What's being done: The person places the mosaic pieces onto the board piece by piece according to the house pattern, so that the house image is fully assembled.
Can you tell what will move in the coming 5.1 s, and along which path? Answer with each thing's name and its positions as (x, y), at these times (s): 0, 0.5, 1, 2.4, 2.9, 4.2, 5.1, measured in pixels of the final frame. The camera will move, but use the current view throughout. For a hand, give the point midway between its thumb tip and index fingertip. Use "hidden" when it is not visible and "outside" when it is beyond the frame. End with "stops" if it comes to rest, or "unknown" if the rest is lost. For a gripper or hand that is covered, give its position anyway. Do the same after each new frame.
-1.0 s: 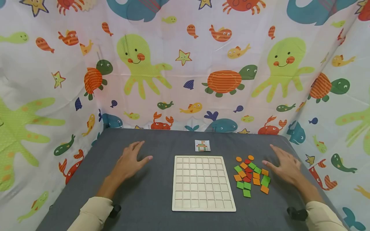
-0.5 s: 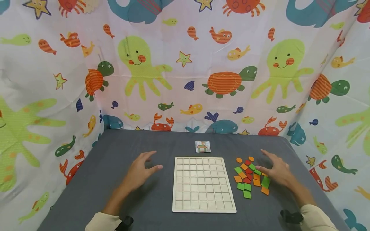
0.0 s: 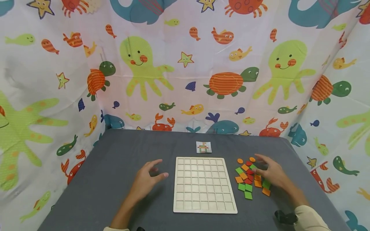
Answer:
green square mosaic tile: (253, 167) (253, 167) (253, 167) (244, 165) (232, 170) (203, 179) (192, 184)
left hand: (167, 165) (172, 173) (175, 178) (178, 182) stops
right hand: (253, 162) (253, 163) (253, 163) (246, 161) (233, 167) (205, 174) (193, 179)

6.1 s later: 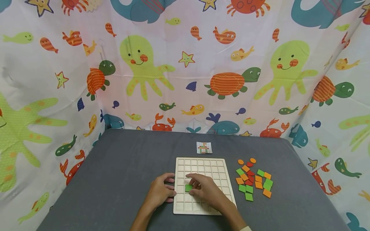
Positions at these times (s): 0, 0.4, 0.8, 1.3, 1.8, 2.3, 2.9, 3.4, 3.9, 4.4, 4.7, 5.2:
right hand: (189, 183) (188, 184) (191, 181) (206, 174) (226, 167) (240, 165) (259, 165) (267, 167) (273, 172) (272, 176) (274, 179) (271, 180)

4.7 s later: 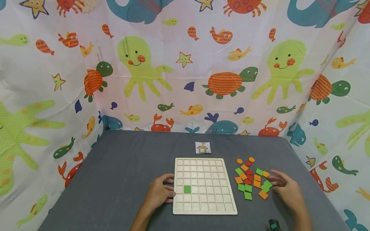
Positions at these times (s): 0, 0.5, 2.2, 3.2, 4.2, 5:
green square mosaic tile: (268, 184) (267, 185) (239, 174) (218, 179) (201, 188) (192, 193)
right hand: (272, 178) (270, 179) (240, 169) (219, 175) (203, 183) (193, 190)

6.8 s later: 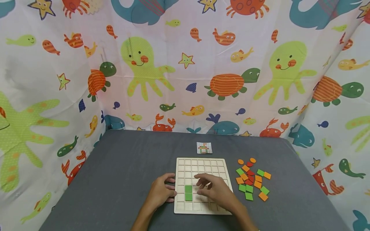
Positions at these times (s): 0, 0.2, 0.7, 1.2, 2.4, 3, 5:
right hand: (197, 183) (204, 178) (225, 170) (243, 166) (263, 177) (264, 181) (262, 183)

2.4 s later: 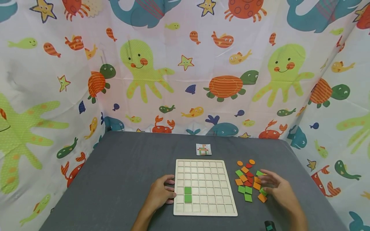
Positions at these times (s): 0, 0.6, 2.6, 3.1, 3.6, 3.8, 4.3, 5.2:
green square mosaic tile: (263, 191) (263, 191) (260, 189) (253, 184) (240, 180) (235, 180) (223, 182) (207, 189)
right hand: (262, 178) (263, 182) (261, 184) (253, 180) (240, 175) (235, 175) (224, 178) (208, 184)

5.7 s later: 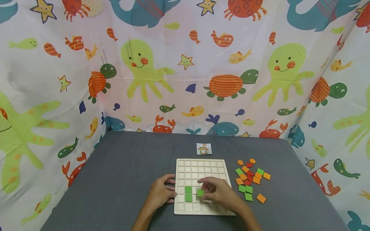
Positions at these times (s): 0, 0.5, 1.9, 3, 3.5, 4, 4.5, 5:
green square mosaic tile: (200, 192) (194, 199) (188, 206) stops
right hand: (200, 189) (194, 195) (188, 201) (195, 187) (211, 177) (230, 170) (247, 170) (254, 175)

